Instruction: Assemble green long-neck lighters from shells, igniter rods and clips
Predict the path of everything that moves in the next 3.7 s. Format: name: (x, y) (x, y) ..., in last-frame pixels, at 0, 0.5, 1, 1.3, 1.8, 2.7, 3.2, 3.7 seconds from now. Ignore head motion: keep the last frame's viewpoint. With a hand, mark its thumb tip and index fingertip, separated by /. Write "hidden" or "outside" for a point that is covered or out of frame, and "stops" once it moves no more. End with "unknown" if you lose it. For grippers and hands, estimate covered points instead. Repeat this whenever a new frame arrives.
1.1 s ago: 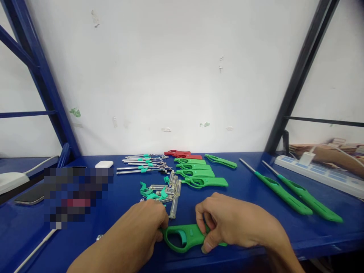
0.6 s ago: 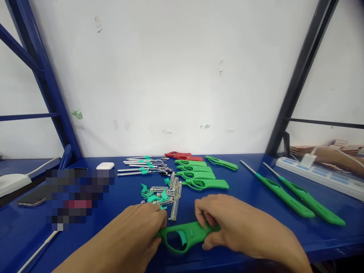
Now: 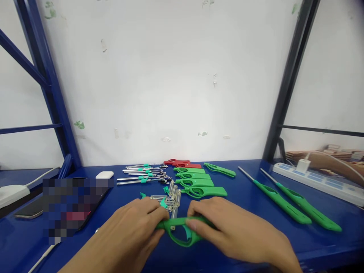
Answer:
green long-neck lighter with metal rod: (180, 226) (188, 208) (189, 204) (197, 208) (196, 204) (183, 256) (182, 253) (180, 252)
left hand: (154, 227)/(167, 225) (161, 201)/(174, 202) (166, 201)/(181, 196) (165, 205)/(185, 198) (173, 199)/(188, 195) unknown
right hand: (187, 226)/(194, 234) (204, 208)/(203, 213) (199, 205)/(206, 226) (202, 207)/(212, 231) (198, 202)/(214, 221) (200, 269)/(201, 271) (196, 256)/(200, 265) (194, 257)/outside

